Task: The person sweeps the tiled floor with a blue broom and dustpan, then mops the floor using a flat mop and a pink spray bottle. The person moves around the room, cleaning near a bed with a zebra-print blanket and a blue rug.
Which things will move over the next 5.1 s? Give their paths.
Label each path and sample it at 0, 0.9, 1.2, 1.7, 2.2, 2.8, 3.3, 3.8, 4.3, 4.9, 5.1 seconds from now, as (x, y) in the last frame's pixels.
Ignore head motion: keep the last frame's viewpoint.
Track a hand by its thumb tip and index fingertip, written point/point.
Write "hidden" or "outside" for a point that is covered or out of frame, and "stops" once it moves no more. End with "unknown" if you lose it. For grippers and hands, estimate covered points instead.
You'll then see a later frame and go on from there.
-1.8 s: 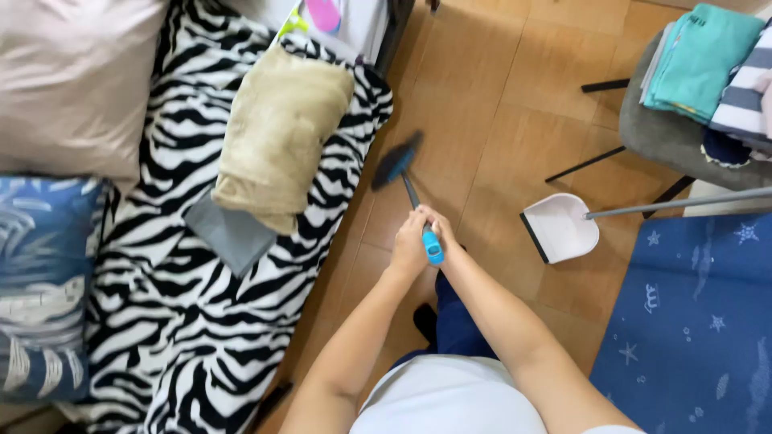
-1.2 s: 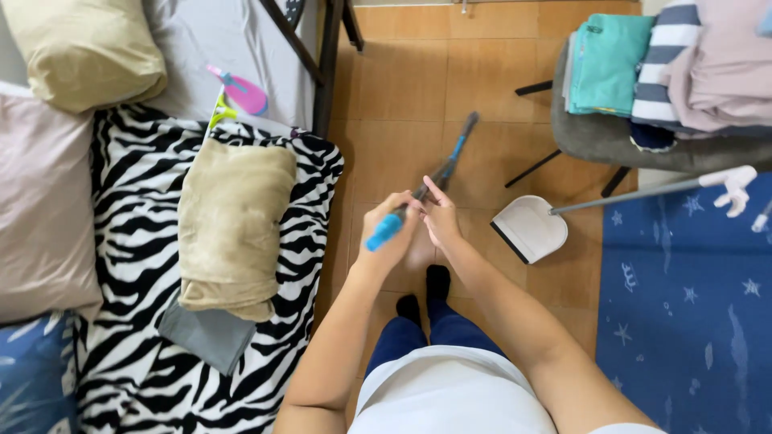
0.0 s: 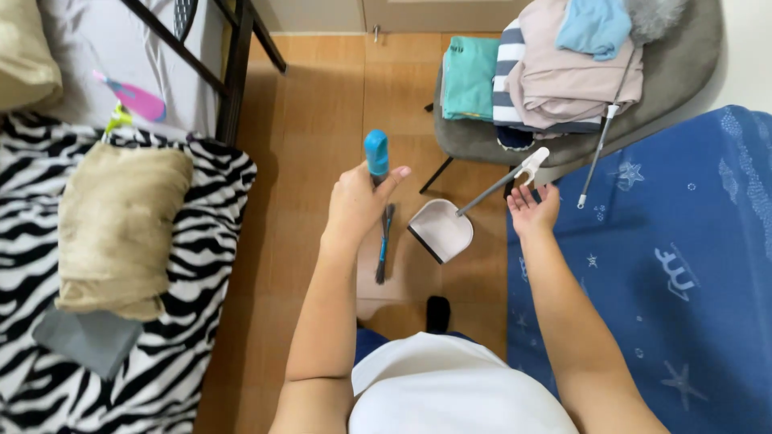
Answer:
blue and grey broom: (386, 215) (343, 239) (272, 218) (226, 156) (261, 95) outside outside outside outside outside outside
white long-handled dustpan: (460, 213) (444, 212) (407, 201) (351, 137) (363, 75) (373, 55) (359, 38) (344, 17) outside outside outside
left hand: (408, 173)/(380, 188) (340, 188)/(323, 205) (265, 153)/(251, 174) (228, 104)/(221, 118) (256, 42)/(257, 62) outside outside outside outside outside outside
right hand: (549, 183)/(539, 183) (480, 143)/(470, 142) (433, 108)/(421, 108) (370, 47)/(359, 50) outside outside outside outside outside outside outside

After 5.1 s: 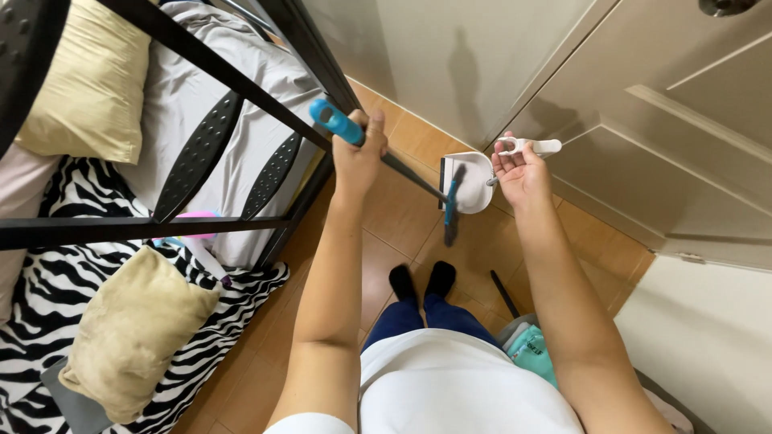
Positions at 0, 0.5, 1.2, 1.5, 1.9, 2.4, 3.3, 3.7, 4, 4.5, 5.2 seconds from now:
blue and grey broom: (401, 168) (341, 135) (348, 63) (395, 28) (385, 26) (354, 71) (340, 90) (390, 129) (517, 222) (592, 299) (650, 290)
white long-handled dustpan: (487, 183) (433, 175) (426, 132) (447, 126) (446, 109) (404, 92) (410, 119) stops
left hand: (380, 114)/(376, 137) (354, 134)/(357, 123) (367, 48)/(371, 41) (411, 18)/(412, 17) (405, 27)/(410, 25) (368, 69)/(367, 64) (356, 88)/(357, 74) (412, 139)/(424, 129) (542, 240)/(550, 239) (648, 352)/(669, 343) (638, 282)/(642, 279)
right hand: (530, 142)/(513, 136) (492, 119)/(479, 123) (468, 85)/(451, 87) (480, 90)/(464, 93) (474, 74)/(458, 82) (425, 50)/(416, 59) (422, 73)/(417, 69) (438, 186)/(438, 182) (489, 258)/(483, 250) (608, 303)/(605, 296) (590, 290)/(599, 293)

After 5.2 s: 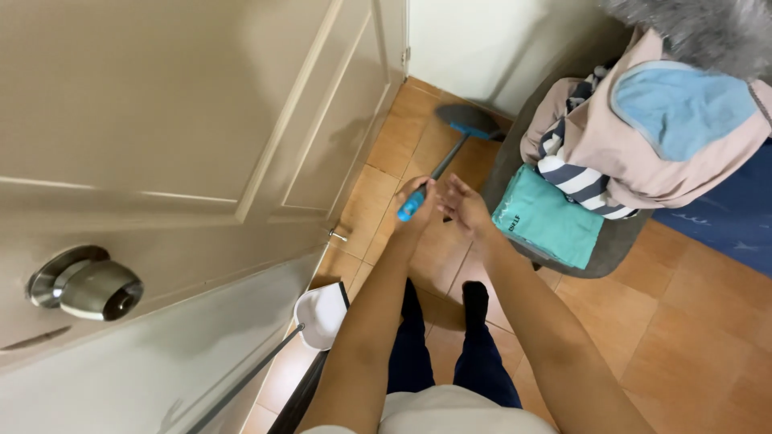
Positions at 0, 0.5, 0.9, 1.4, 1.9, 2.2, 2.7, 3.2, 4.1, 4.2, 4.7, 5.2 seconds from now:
blue and grey broom: (439, 170) (415, 192) (438, 184) (386, 201) (409, 156) (432, 140) (433, 128) (391, 223) (422, 416) (432, 412) (420, 364) (410, 431)
left hand: (432, 181)/(429, 177) (426, 178)/(421, 176) (430, 188)/(427, 186) (394, 196)/(384, 195) (417, 139)/(411, 133) (443, 152)/(437, 147) (439, 134)/(431, 128) (390, 251)/(387, 250) outside outside (434, 411)/(431, 404) outside
right hand: (449, 191)/(451, 176) (427, 176)/(422, 170) (448, 195)/(444, 179) (391, 205)/(390, 206) (420, 139)/(415, 130) (433, 159)/(429, 140) (433, 133)/(425, 126) (396, 236)/(386, 220) (417, 379)/(404, 374) (426, 369)/(414, 362) (434, 364)/(413, 342) (424, 390)/(401, 385)

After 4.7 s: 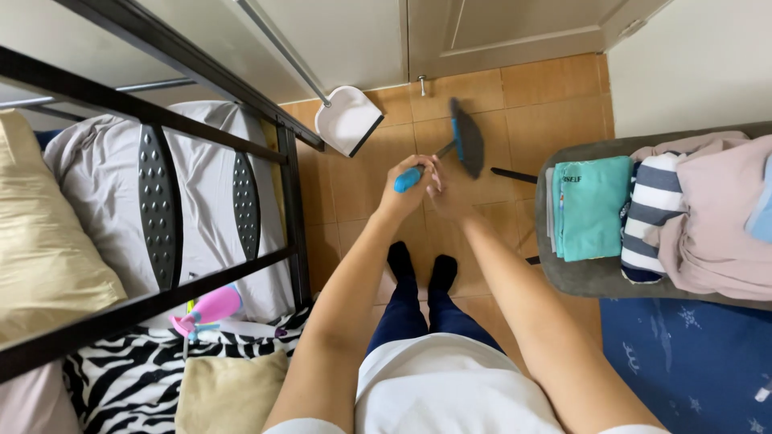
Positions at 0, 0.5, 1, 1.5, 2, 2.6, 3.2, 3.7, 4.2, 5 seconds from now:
blue and grey broom: (439, 154) (400, 161) (412, 150) (386, 125) (360, 96) (368, 54) (405, 69) (359, 84) (355, 92) (384, 149)
left hand: (431, 168)/(433, 164) (413, 167)/(409, 162) (401, 137)/(395, 125) (389, 124)/(383, 121) (357, 94)/(350, 87) (372, 55)/(366, 53) (411, 58)/(405, 64) (362, 67)/(351, 72) (361, 100)/(346, 80) (386, 155)/(384, 145)
right hand: (428, 185)/(436, 155) (415, 177)/(408, 154) (422, 159)/(420, 140) (400, 133)/(397, 130) (375, 109)/(371, 104) (377, 73)/(370, 65) (422, 77)/(414, 71) (387, 102)/(374, 96) (373, 113)/(357, 104) (406, 175)/(402, 160)

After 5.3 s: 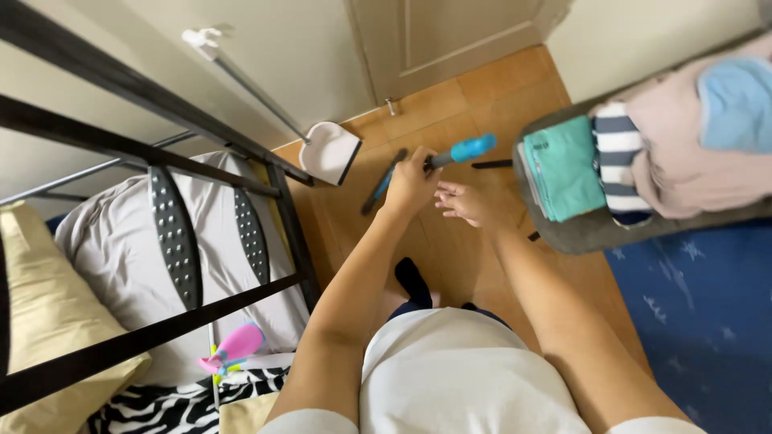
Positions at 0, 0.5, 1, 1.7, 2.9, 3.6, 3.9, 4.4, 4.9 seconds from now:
blue and grey broom: (434, 162) (566, 244) (648, 325) (642, 310) (498, 313) (477, 224) (480, 220) (464, 216) (491, 222)
left hand: (439, 167)/(433, 157) (611, 270)/(598, 254) (705, 361)/(706, 350) (637, 313)/(634, 305) (512, 335)/(517, 330) (479, 235)/(478, 228) (481, 226)/(479, 223) (467, 222)/(465, 214) (484, 232)/(484, 226)
right hand: (440, 194)/(436, 184) (537, 265)/(536, 251) (618, 332)/(629, 316) (593, 332)/(603, 317) (487, 312)/(499, 287) (471, 232)/(487, 214) (480, 227)/(497, 213) (469, 223)/(483, 208) (487, 245)/(488, 234)

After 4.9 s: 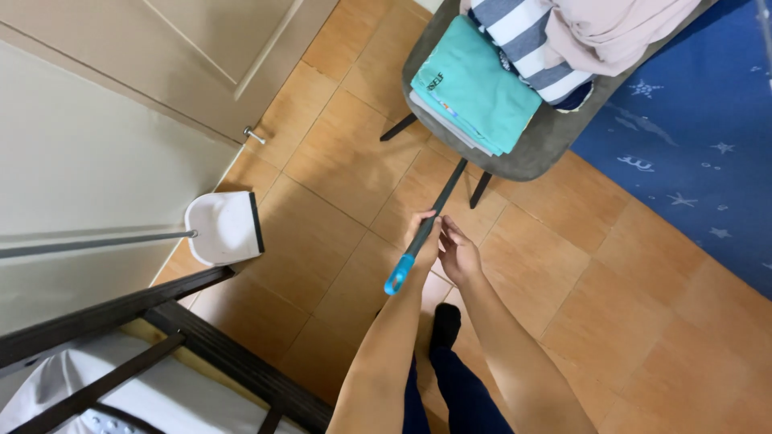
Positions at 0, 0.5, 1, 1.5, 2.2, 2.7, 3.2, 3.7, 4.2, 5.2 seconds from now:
blue and grey broom: (439, 205) (445, 205) (393, 223) (319, 218) (259, 197) (218, 214) (249, 209) (191, 164) (142, 149) outside
left hand: (438, 220)/(434, 214) (446, 221)/(442, 214) (384, 234)/(382, 228) (330, 223)/(326, 216) (278, 199)/(275, 196) (224, 228)/(220, 215) (265, 215)/(248, 214) (189, 153)/(176, 135) (130, 128)/(120, 116) outside
right hand: (451, 229)/(444, 215) (452, 236)/(449, 215) (396, 256)/(390, 229) (374, 251)/(362, 222) (335, 202)/(327, 183) (305, 210)/(293, 192) (313, 211)/(305, 194) (298, 170)/(293, 153) (233, 142)/(231, 128) (38, 110)/(35, 93)

